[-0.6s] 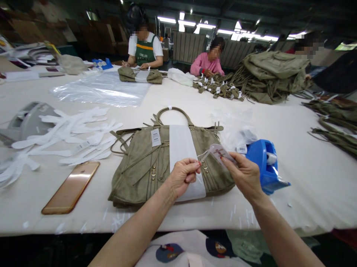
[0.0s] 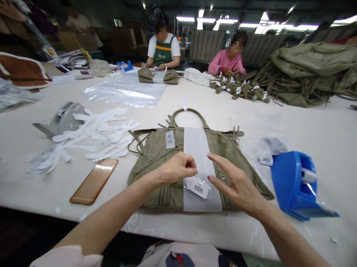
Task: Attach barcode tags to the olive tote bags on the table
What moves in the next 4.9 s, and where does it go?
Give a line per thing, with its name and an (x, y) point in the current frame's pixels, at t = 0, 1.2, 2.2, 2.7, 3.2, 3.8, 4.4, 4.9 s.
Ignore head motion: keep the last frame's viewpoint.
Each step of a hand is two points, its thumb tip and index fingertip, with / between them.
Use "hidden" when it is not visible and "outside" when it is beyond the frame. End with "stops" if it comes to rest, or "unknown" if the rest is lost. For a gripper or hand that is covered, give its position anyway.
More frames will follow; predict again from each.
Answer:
olive tote bag with white wrap: (192, 167) (189, 173) (184, 161) stops
barcode tag in clear sleeve: (198, 188) (189, 145) (183, 146) (183, 144) (183, 144) (180, 144) (177, 142) (174, 142)
left hand: (196, 172)/(194, 174) (171, 129)/(170, 126) (169, 127)/(171, 125) (169, 128)/(172, 126) (166, 127)/(169, 128) (164, 130)/(168, 129) (160, 126)/(163, 126) (157, 122)/(160, 123)
right hand: (211, 179)/(208, 158) (179, 126)/(180, 131) (173, 127)/(173, 130) (170, 126)/(171, 129) (171, 126)/(171, 129) (171, 128)/(169, 129) (170, 126)/(169, 126) (165, 125)/(164, 126)

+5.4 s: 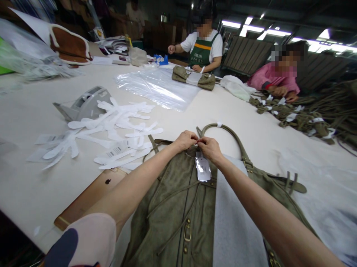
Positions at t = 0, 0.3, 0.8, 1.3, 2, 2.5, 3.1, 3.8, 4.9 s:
barcode tag in clear sleeve: (203, 169) (203, 168) (200, 162) (197, 160) (200, 157) (200, 154) (191, 154) (183, 172) (183, 172)
left hand: (197, 142)/(200, 142) (198, 143)/(198, 143) (198, 142)/(196, 142) (192, 154)/(192, 152) (203, 157)/(195, 156) (206, 170)/(202, 162) (191, 161)/(191, 158) (201, 191)/(206, 183) (210, 183)/(209, 181)
right hand: (199, 143)/(196, 143) (203, 143)/(201, 143) (199, 162)/(206, 157) (198, 163)/(205, 158) unknown

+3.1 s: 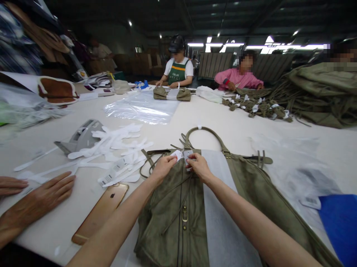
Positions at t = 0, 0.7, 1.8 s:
barcode tag in clear sleeve: (177, 155) (173, 170) (173, 170)
left hand: (177, 159)/(178, 159) (189, 180)/(192, 174) (195, 174)/(196, 173)
right hand: (187, 160)/(188, 158) (226, 184)/(223, 184) (267, 221)/(261, 221)

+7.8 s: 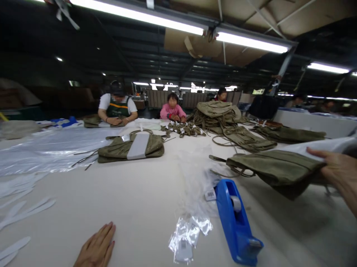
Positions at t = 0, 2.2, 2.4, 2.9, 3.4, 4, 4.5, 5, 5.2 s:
olive tote bag with white wrap: hidden (108, 239) (112, 247) (117, 262) outside stops

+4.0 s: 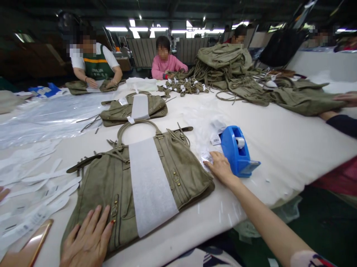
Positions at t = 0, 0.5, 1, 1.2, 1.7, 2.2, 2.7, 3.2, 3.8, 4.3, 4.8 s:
barcode tag in clear sleeve: hidden hidden hidden (212, 153) (222, 169) (190, 172) (176, 179) (150, 192) (148, 180) (148, 171) (145, 170)
left hand: (106, 232)/(113, 216) (104, 232)/(111, 219) (103, 234)/(111, 220) (118, 235)/(116, 211) (149, 224)/(158, 205) (160, 240)/(167, 214) (155, 180)/(158, 171) (131, 175)/(134, 177) (117, 175)/(122, 173) (111, 157)/(112, 160) (123, 153)/(116, 153)
right hand: (207, 159)/(209, 156) (209, 160)/(210, 157) (212, 157)/(209, 155) (220, 157)/(215, 153) (220, 167)/(214, 157) (187, 171)/(178, 159) (170, 178)/(161, 169) (152, 183)/(148, 170) (131, 166)/(138, 170) (127, 157)/(130, 161) (125, 156)/(129, 159)

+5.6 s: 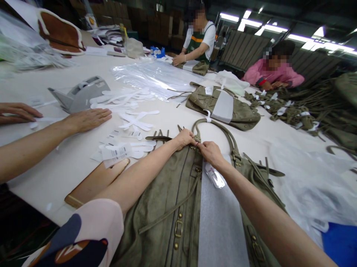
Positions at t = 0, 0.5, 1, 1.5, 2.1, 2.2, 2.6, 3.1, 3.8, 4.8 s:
barcode tag in clear sleeve: (215, 176) (211, 177) (211, 175) (206, 162) (205, 161) (205, 160) (201, 157) (190, 151) (184, 150) (180, 176)
left hand: (197, 145)/(194, 141) (191, 143)/(196, 143) (188, 143)/(194, 143) (181, 133)/(186, 133) (187, 137)/(188, 138) (186, 138)/(188, 138) (189, 138)/(188, 138) (184, 151)/(181, 150) (186, 156)/(188, 153) (163, 218)/(166, 192)
right hand: (200, 144)/(200, 150) (197, 144)/(195, 145) (196, 144)/(195, 144) (187, 138)/(186, 137) (190, 135)/(190, 137) (193, 138)/(194, 137) (198, 157)/(204, 150) (193, 156)/(194, 153) (190, 150)/(186, 155) (229, 211)/(225, 190)

